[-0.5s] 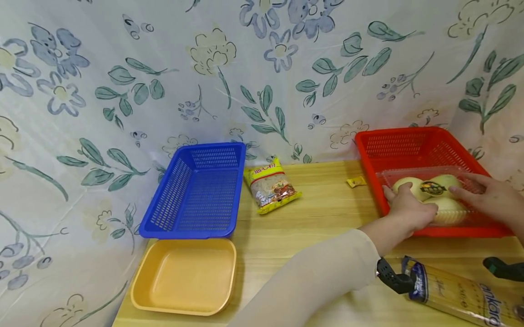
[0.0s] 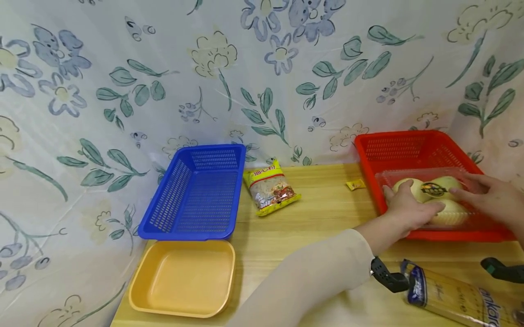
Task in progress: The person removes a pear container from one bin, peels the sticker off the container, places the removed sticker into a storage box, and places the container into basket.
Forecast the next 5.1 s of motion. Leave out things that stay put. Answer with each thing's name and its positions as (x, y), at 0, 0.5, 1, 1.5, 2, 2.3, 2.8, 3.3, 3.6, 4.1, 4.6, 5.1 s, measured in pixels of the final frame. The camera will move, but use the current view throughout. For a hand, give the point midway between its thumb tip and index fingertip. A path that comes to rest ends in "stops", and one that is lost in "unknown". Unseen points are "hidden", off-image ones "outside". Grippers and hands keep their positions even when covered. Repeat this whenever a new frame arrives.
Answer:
clear plastic pear container: (432, 197) (436, 183) (440, 175) (418, 174) (394, 177) (379, 181) (358, 194) (332, 210) (321, 222) (309, 236) (305, 244) (305, 244)
round black and gold sticker: (433, 190) (442, 176) (446, 166) (424, 164) (397, 166) (380, 170) (357, 184) (333, 199) (319, 211) (307, 227) (303, 234) (303, 234)
right hand: (471, 181) (483, 171) (495, 158) (466, 156) (440, 162) (422, 167) (399, 184) (375, 200) (362, 212) (345, 229) (340, 238) (342, 236)

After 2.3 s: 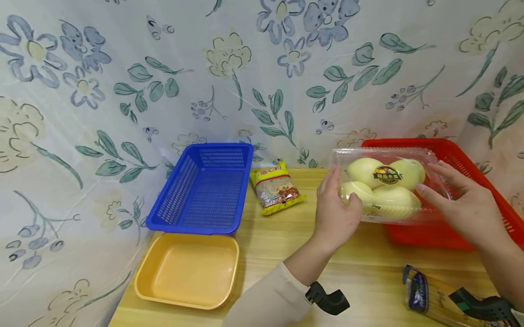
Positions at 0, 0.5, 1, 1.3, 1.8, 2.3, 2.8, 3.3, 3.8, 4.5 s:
clear plastic pear container: (386, 184) (364, 196) (338, 211) (326, 222) (313, 236) (309, 244) stops
round black and gold sticker: (387, 174) (364, 186) (339, 200) (325, 211) (312, 227) (307, 234) stops
left hand: (353, 180) (329, 191) (306, 204) (294, 216) (281, 233) (276, 240) (275, 242) (276, 241) (277, 240) (313, 232)
right hand: (430, 173) (405, 188) (381, 204) (367, 214) (350, 231) (344, 239) (346, 238) (336, 211) (327, 211) (326, 212)

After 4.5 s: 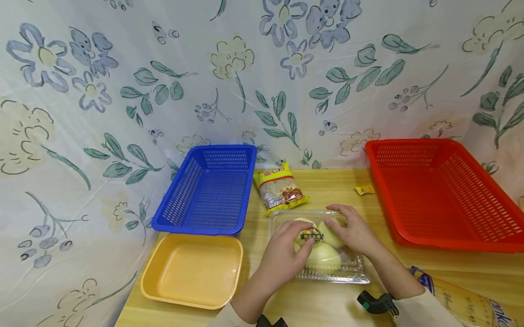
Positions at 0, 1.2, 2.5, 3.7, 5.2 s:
round black and gold sticker: (312, 236) (314, 237) (313, 238) (310, 237) (292, 220)
left hand: (317, 232) (324, 239) (323, 239) (319, 239) (308, 222)

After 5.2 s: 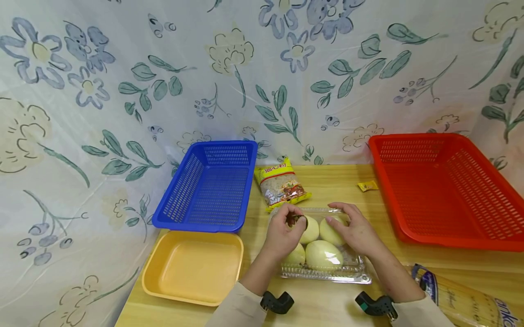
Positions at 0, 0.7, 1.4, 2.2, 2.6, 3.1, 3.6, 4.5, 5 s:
round black and gold sticker: (293, 218) (305, 212) (284, 233) (235, 270) (214, 270) stops
left hand: (309, 220) (303, 211) (285, 226) (238, 263) (218, 263) (218, 265) (214, 262) (261, 244) (291, 223)

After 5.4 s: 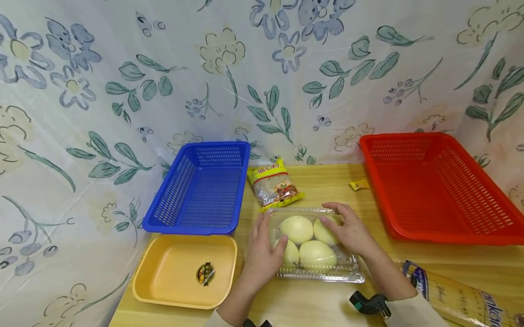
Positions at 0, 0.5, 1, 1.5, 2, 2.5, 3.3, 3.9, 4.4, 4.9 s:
clear plastic pear container: (309, 244) (309, 244) (310, 243) (308, 244) (308, 244) (303, 241) (259, 226) (209, 213) (196, 205) (191, 197)
left hand: (280, 225) (278, 225) (276, 226) (273, 230) (272, 231) (265, 226) (216, 210) (168, 198) (154, 193) (153, 183)
right hand: (326, 211) (338, 205) (347, 222) unknown

